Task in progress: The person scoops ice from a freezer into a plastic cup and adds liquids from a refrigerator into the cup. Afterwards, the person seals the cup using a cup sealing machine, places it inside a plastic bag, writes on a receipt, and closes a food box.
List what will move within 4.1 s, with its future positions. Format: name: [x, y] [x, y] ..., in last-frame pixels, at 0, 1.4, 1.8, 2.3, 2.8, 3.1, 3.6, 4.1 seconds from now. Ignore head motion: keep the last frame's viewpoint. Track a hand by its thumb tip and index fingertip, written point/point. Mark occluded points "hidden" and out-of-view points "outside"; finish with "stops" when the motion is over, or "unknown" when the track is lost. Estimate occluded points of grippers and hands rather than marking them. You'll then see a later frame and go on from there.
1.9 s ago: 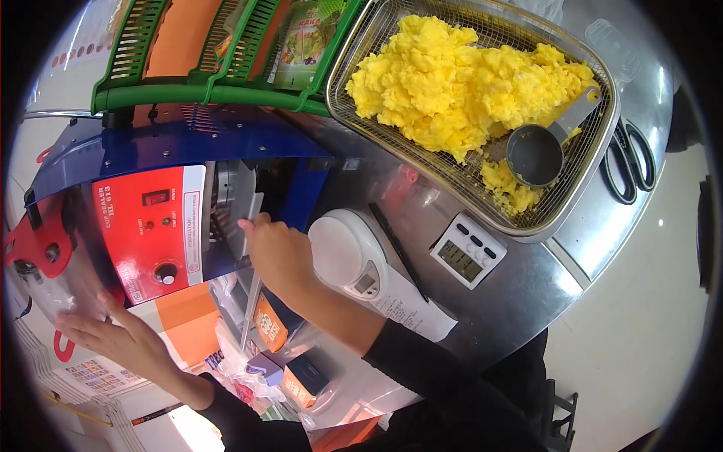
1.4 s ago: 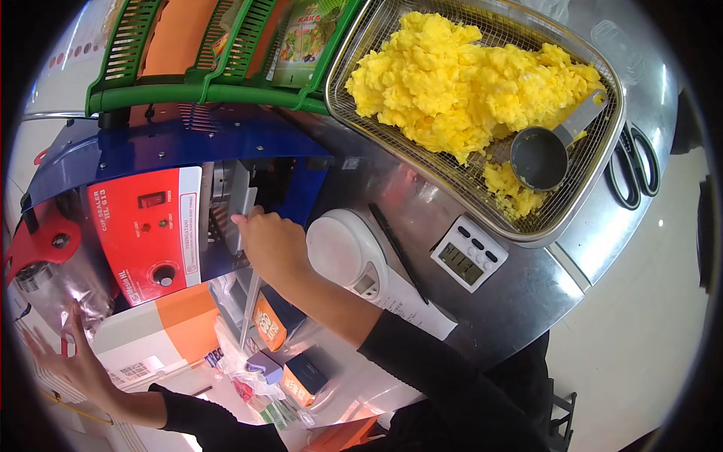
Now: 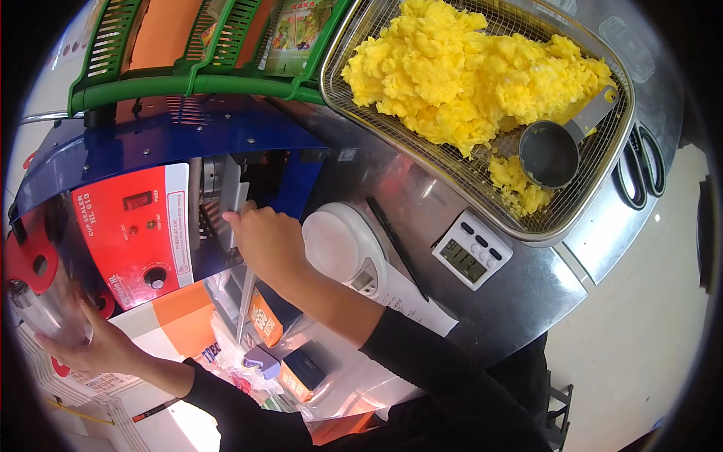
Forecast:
gray sliding cup sealer tray: [230, 201] hidden hidden [208, 231] stops
left hand: [75, 286]/[39, 326] [84, 301]/[55, 310] [82, 305]/[53, 314] [80, 304]/[50, 317] [83, 305]/[52, 312] [88, 294]/[53, 315] stops

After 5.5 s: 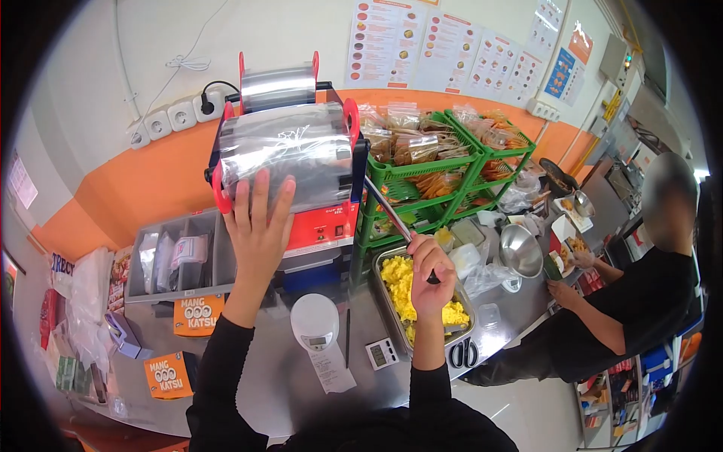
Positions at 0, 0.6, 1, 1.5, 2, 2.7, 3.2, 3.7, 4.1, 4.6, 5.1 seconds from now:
clear plastic cup of yellowish drink: hidden hidden hidden hidden hidden hidden hidden [320, 282] [312, 278] [316, 285] [237, 320]
metal sealer lever with black grip: [401, 227] [402, 226] [404, 226] [402, 223] [409, 154] [360, 52] stops
gray sliding cup sealer tray: [310, 261] [310, 261] [310, 261] [310, 261] [310, 261] [310, 261] [309, 271] [324, 309] [321, 303] [326, 308] [317, 302]
left hand: [285, 208]/[287, 181] [284, 207]/[290, 181] [285, 211]/[292, 182] [285, 217]/[290, 181] [288, 219]/[291, 183] [277, 186]/[276, 104] [288, 205]/[284, 133] [295, 286]/[278, 242] [303, 323]/[276, 293] [318, 306]/[301, 267] [252, 328]/[225, 310]
right hand: [441, 264]/[424, 278] [442, 265]/[426, 277] [440, 264]/[426, 278] [431, 259]/[426, 276] [454, 131]/[449, 166] [357, 242]/[361, 258] [326, 280]/[322, 280] [351, 309]/[334, 305] [334, 293]/[322, 291] [505, 350]/[506, 344] [341, 345]/[327, 347]

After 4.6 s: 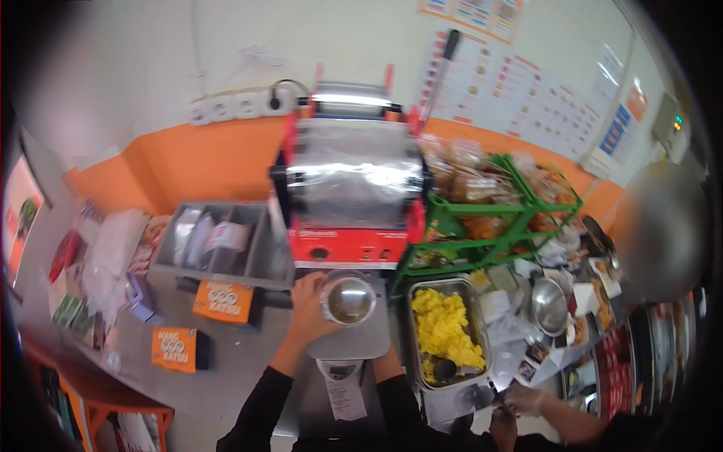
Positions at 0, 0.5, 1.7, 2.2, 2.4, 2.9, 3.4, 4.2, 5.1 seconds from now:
clear plastic cup of yellowish drink: [349, 301] [264, 316] [285, 334] stops
gray sliding cup sealer tray: [351, 324] [345, 316] [344, 274] stops
left hand: [348, 322]/[340, 282] [278, 328]/[255, 304] [293, 368]/[270, 354] [338, 391]/[335, 369] [296, 385]/[288, 369] [179, 250]/[178, 243] [169, 236]/[166, 228] [192, 236]/[188, 226] [191, 245]/[195, 239]
right hand: [512, 401]/[514, 395] [358, 363]/[343, 362] [325, 300]/[335, 290] [352, 401]/[354, 384] [346, 398]/[346, 385] [271, 389]/[273, 380] [249, 388]/[254, 383] [200, 260]/[202, 256] [194, 251]/[199, 248]

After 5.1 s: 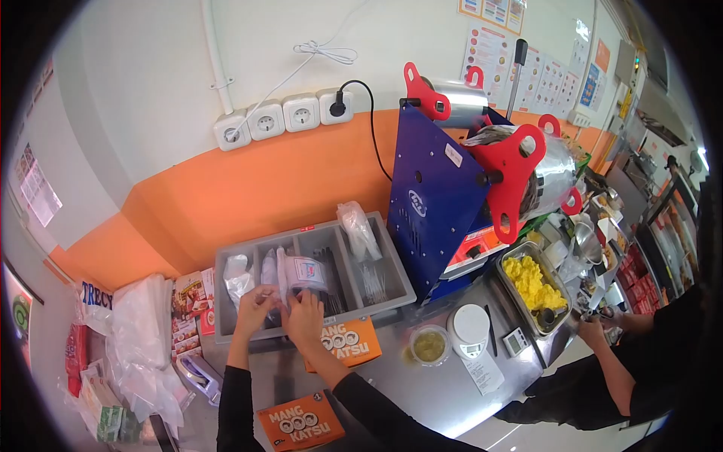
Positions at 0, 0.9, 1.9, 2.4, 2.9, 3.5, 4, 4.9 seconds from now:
small clear plastic bag: [279, 282] [328, 359] [541, 437] outside outside outside outside outside
left hand: [273, 297]/[274, 289] [290, 355]/[275, 300] [502, 449]/[503, 448] outside outside outside outside outside
right hand: [285, 303]/[288, 298] [378, 368]/[374, 363] [576, 430]/[582, 422] outside outside outside outside outside

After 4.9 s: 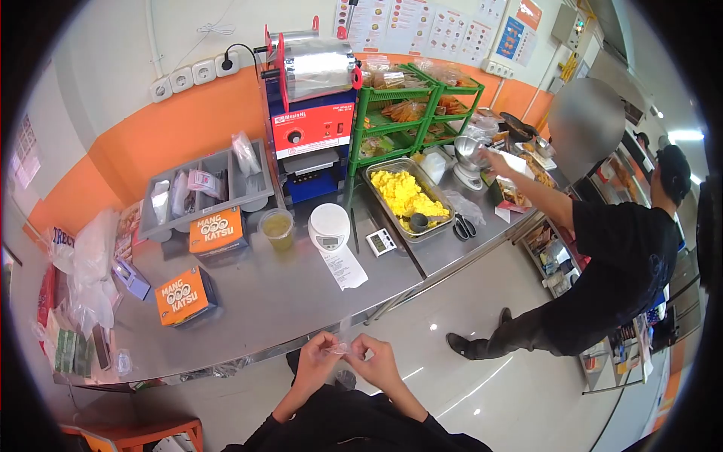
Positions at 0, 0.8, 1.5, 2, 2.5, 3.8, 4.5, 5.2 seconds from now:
small clear plastic bag: [340, 341] [351, 342] [292, 334] [221, 357] [212, 407] [225, 427] [264, 299] [238, 293]
left hand: [339, 349]/[334, 347] [341, 362]/[342, 356] [272, 351]/[267, 341] [239, 382]/[228, 371] [201, 415]/[193, 409] [222, 433]/[208, 424] [243, 293]/[246, 291] [221, 289]/[229, 294]
right hand: [350, 355]/[353, 350] [353, 353]/[359, 351] [297, 346]/[302, 342] [243, 366]/[246, 360] [227, 414]/[215, 399] [237, 422]/[241, 421] [281, 314]/[283, 309] [249, 300]/[249, 298]

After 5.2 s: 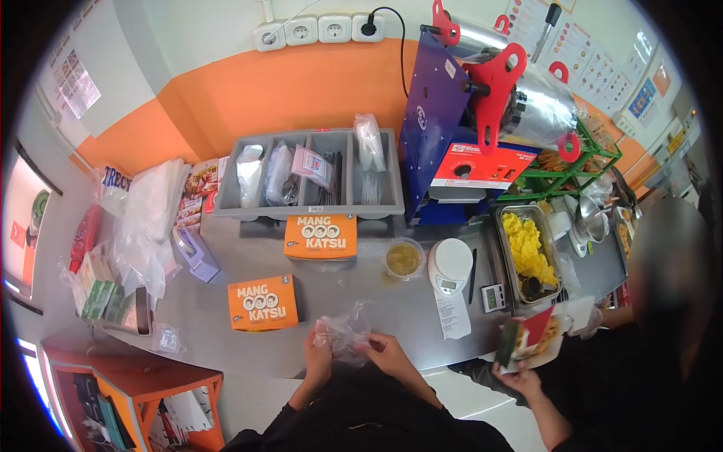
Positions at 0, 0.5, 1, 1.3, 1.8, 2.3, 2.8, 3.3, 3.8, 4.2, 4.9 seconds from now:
clear plastic cup of yellowish drink: [402, 260] [402, 260] [402, 260] [402, 260] [402, 260] [402, 260] [402, 260] [402, 260] [390, 240] [301, 359] [310, 330]
small clear plastic bag: [345, 333] [335, 330] [313, 357] [298, 345] [301, 340] [305, 345] [312, 342] [317, 341] [316, 327] [305, 332] [297, 329]
left hand: [324, 323]/[332, 329] [329, 336]/[323, 316] [307, 353]/[313, 341] [285, 336]/[288, 325] [295, 343]/[293, 316] [304, 342]/[303, 323] [304, 342]/[304, 322] [299, 339]/[299, 327] [296, 327]/[292, 318] [295, 331]/[290, 325] [282, 342]/[280, 337]
right hand: [358, 347]/[356, 342] [344, 343]/[352, 334] [325, 352]/[329, 343] [311, 340]/[310, 334] [311, 339]/[305, 323] [311, 347]/[311, 337] [315, 350]/[314, 337] [339, 318]/[344, 299] [382, 262]/[394, 218] [305, 378]/[280, 329] [295, 338]/[318, 309]

